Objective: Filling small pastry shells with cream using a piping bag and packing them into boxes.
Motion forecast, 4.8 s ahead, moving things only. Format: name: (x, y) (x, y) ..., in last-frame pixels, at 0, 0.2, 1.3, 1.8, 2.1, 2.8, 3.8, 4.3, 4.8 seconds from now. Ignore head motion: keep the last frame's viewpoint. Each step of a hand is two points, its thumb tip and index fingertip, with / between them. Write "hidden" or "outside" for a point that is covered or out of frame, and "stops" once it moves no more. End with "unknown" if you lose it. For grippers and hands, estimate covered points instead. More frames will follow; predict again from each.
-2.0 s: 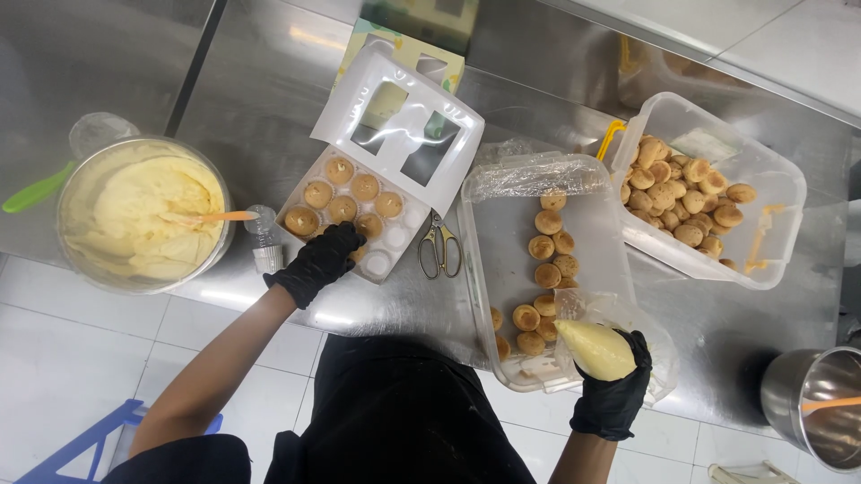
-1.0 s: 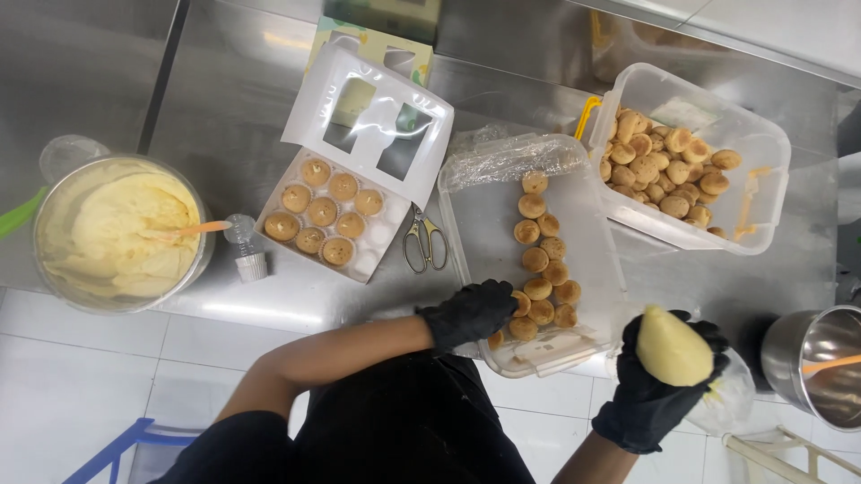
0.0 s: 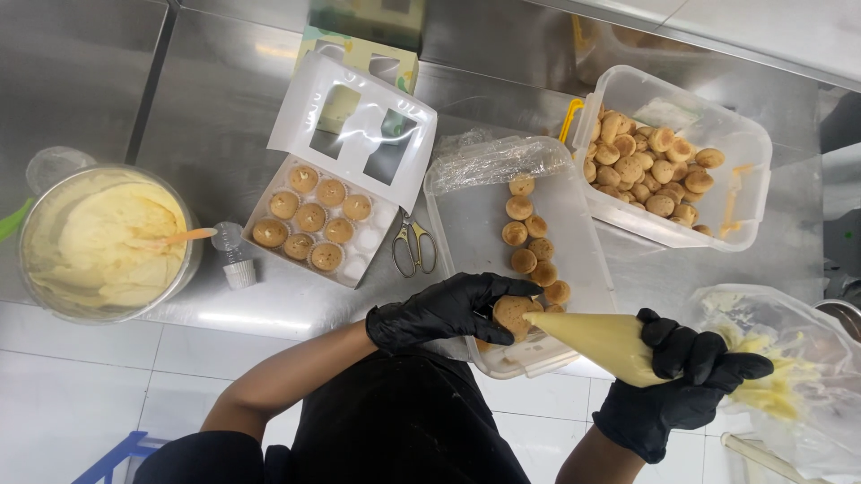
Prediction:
piping bag of yellow cream: (619, 344) (605, 347) (577, 326) (568, 318) (562, 312) (556, 306) (514, 277) (535, 286) (576, 315)
round golden pastry shell: (515, 316) (512, 318) (494, 310) (489, 309) (476, 311) (472, 308) (345, 291) (279, 283) (371, 241)
left hand: (511, 344)/(535, 300) (505, 347)/(529, 296) (495, 335)/(513, 284) (487, 333)/(503, 288) (475, 336)/(493, 294) (467, 336)/(487, 279) (143, 349)/(143, 311) (301, 303)/(300, 250) (369, 244)/(384, 227)
right hand: (761, 374)/(689, 386) (756, 379)/(671, 395) (664, 310)/(645, 337) (644, 287)/(620, 329) (649, 272)/(632, 315) (541, 304)/(559, 286) (510, 275)/(521, 261) (525, 283)/(537, 267) (552, 315)/(571, 299)

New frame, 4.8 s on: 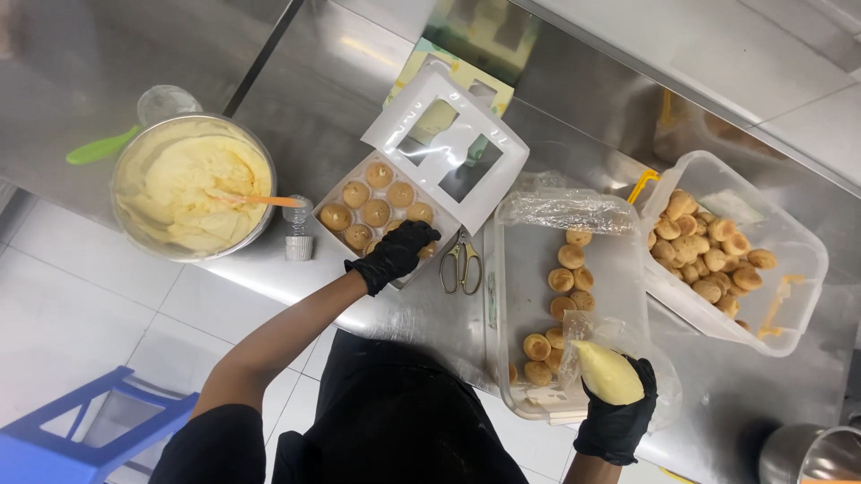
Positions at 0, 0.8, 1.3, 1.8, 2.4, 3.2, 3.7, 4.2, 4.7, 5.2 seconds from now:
piping bag of yellow cream: (611, 374) (609, 373) (607, 372) (607, 372) (603, 371) (699, 408) (674, 424) (665, 414) (682, 422) (660, 419)
round golden pastry shell: (537, 347) (537, 347) (537, 347) (537, 347) (537, 347) (537, 347) (547, 347) (563, 347) (589, 347) (574, 349)
left hand: (419, 249)/(438, 236) (419, 253)/(430, 244) (424, 240)/(438, 232) (420, 237)/(440, 216) (414, 245)/(440, 222) (438, 243)/(447, 236) (538, 342)/(536, 338) (534, 348)/(532, 346) (589, 363)/(618, 328) (568, 369)/(595, 319)
right hand: (586, 367)/(609, 356) (584, 366)/(607, 358) (583, 365)/(606, 358) (584, 363)/(605, 356) (580, 362)/(605, 354) (767, 446)/(745, 401) (748, 459)/(717, 418) (727, 432)/(731, 426) (794, 461)/(756, 472) outside

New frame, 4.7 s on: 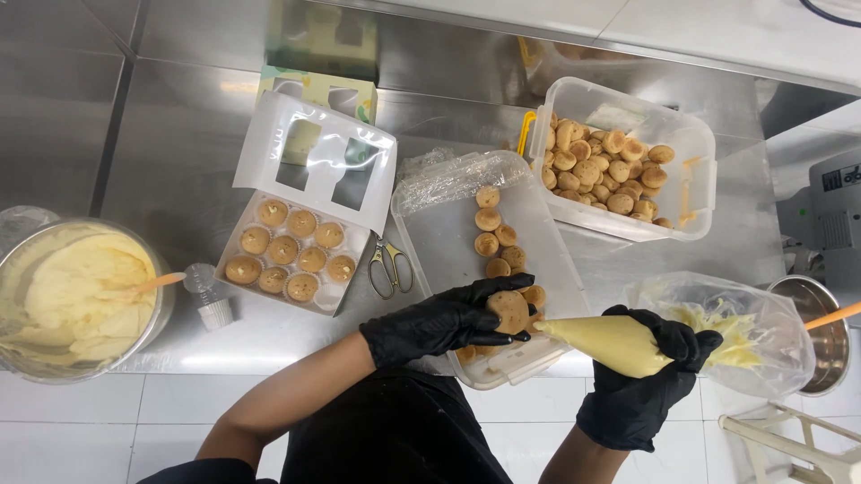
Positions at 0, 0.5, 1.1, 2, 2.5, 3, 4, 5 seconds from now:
piping bag of yellow cream: (622, 343) (595, 351) (562, 347) (565, 337) (578, 319) (525, 293) (522, 289) (540, 299)
round golden pastry shell: (507, 312) (492, 320) (484, 318) (478, 308) (483, 311) (314, 290) (67, 350) (318, 292)
left hand: (504, 330)/(527, 283) (486, 344)/(501, 284) (486, 349)/(497, 283) (476, 333)/(488, 274) (478, 323)/(497, 283) (313, 304)/(312, 259) (27, 358)/(68, 329) (331, 302)/(326, 268)
right hand: (719, 340)/(691, 364) (738, 385)/(657, 399) (669, 374)/(627, 389) (628, 348)/(637, 366) (659, 317)/(664, 328) (507, 292)/(522, 276) (498, 297)/(517, 273) (515, 309)/(545, 280)

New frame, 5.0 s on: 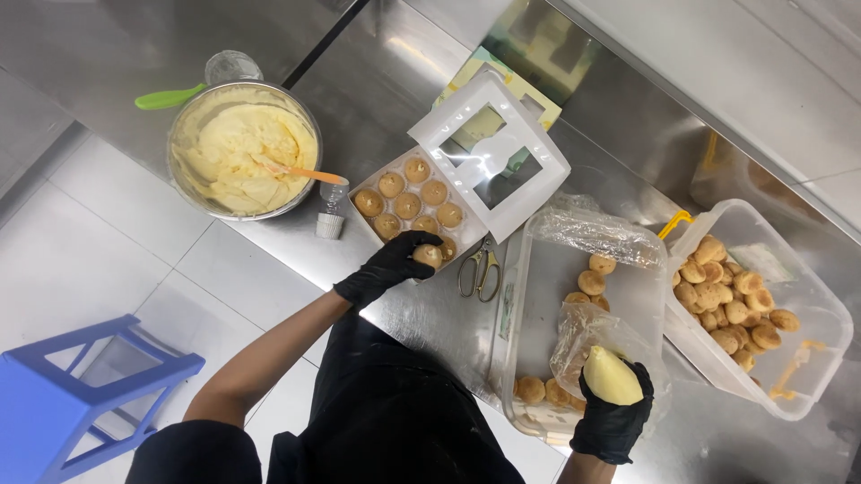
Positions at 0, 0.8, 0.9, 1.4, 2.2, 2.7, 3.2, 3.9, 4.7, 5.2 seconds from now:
piping bag of yellow cream: (612, 376) (623, 408) stops
left hand: (428, 270)/(438, 239) (416, 275)/(430, 259) (415, 276)/(428, 260) (426, 254)/(438, 252) (413, 258)/(430, 246) (414, 258)/(427, 251) (418, 265)/(425, 254) (429, 261)/(420, 251) (416, 267)/(424, 257) (426, 256)/(429, 242)
right hand: (581, 371)/(626, 362) (595, 395)/(634, 393) (595, 396)/(636, 395) (601, 400)/(641, 400) (596, 399)/(642, 400) (593, 393)/(637, 394) (591, 393)/(628, 390) (592, 396)/(630, 394) (592, 398)/(634, 396) (594, 396)/(639, 395)

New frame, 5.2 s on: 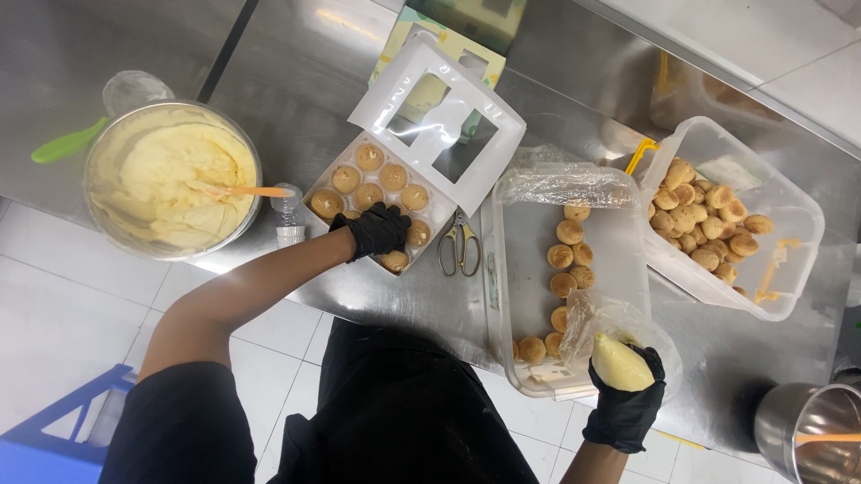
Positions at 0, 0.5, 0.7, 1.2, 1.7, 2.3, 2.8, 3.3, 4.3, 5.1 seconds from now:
piping bag of yellow cream: (622, 364) (621, 365) (622, 365) (621, 366) (746, 413) (691, 423) (673, 414) (659, 410) (636, 382) (646, 333)
round golden pastry shell: (531, 350) (531, 350) (531, 350) (531, 350) (531, 350) (552, 349) (587, 349) (573, 364) (569, 351) (563, 335)
left hand: (398, 250)/(398, 235) (387, 245)/(383, 241) (392, 240)/(394, 240) (398, 251)/(408, 250) (406, 254)/(407, 255) (533, 356)/(537, 349) (567, 357)/(601, 339) (549, 367)/(589, 339) (543, 359)/(572, 332) (541, 346)/(569, 313)
right hand: (590, 357)/(633, 348) (591, 358)/(626, 348) (591, 357)/(623, 348) (592, 357)/(623, 349) (707, 383)/(737, 392) (767, 440)/(758, 396) (795, 460)/(743, 477) (838, 451)/(752, 471) (802, 399)/(720, 440) (741, 324)/(723, 362)

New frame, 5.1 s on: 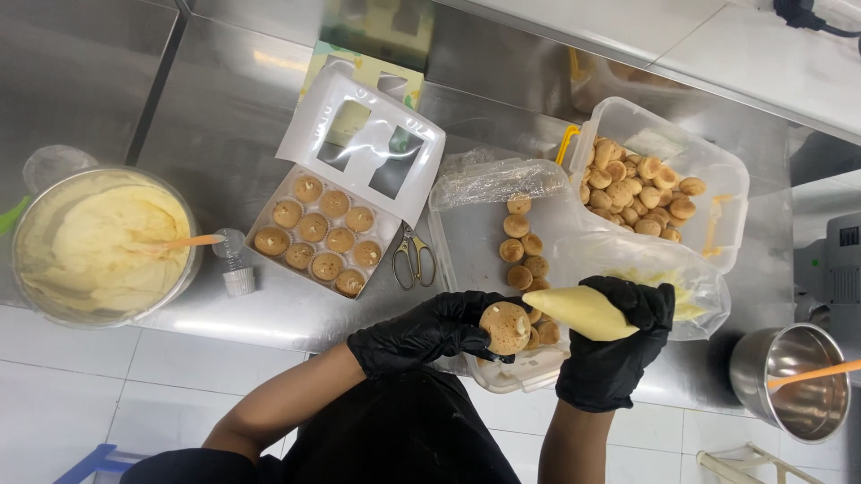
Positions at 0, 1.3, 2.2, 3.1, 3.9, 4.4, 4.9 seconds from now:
piping bag of yellow cream: (589, 311) (213, 242) (529, 285) (499, 265) stops
round golden pastry shell: (504, 327) (265, 362) (399, 214) (416, 207) (402, 225) stops
left hand: (487, 342)/(513, 304) (271, 379)/(277, 339) (402, 231)/(396, 196) (405, 226)/(409, 200) (396, 229)/(402, 186) (397, 230)/(399, 185) (354, 216)/(345, 184)
right hand: (668, 287)/(658, 326) (224, 230)/(223, 255) (540, 261)/(537, 267) (414, 216)/(418, 192) (401, 234)/(401, 212) (403, 235)/(405, 213) (412, 206)/(413, 178)

